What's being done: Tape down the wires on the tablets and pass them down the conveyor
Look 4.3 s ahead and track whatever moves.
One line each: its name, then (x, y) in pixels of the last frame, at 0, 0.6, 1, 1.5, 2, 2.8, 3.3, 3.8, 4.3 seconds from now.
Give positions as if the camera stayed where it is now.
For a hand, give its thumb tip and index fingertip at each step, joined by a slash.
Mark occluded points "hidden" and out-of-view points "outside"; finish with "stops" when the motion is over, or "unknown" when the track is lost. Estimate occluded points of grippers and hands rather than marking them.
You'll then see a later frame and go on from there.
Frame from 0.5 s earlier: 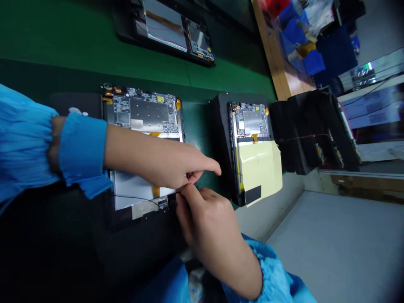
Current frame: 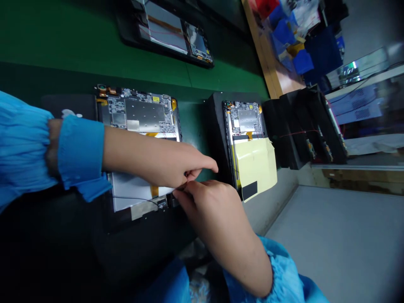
small black tape strip: hidden hidden hidden hidden (209, 179) (231, 140) (244, 151) (277, 174) (209, 155)
thin red and black speaker wire: (178, 188) (184, 186) (183, 185) (183, 190) (188, 184) (199, 173) (199, 173) (199, 173) (192, 161)
left hand: (180, 178)/(210, 177) (182, 180)/(210, 178) (183, 180)/(208, 174) (182, 191)/(204, 181) (179, 188)/(206, 191) (202, 154)/(226, 147) (216, 169)/(232, 163) (198, 157)/(207, 157) (184, 146)/(174, 155)
right hand: (176, 192)/(184, 197) (192, 188)/(192, 196) (182, 219)/(180, 192) (178, 226)/(177, 202) (185, 227)/(181, 203) (226, 191)/(226, 181) (246, 158)/(249, 154) (263, 195)/(284, 204) (196, 183)/(213, 158)

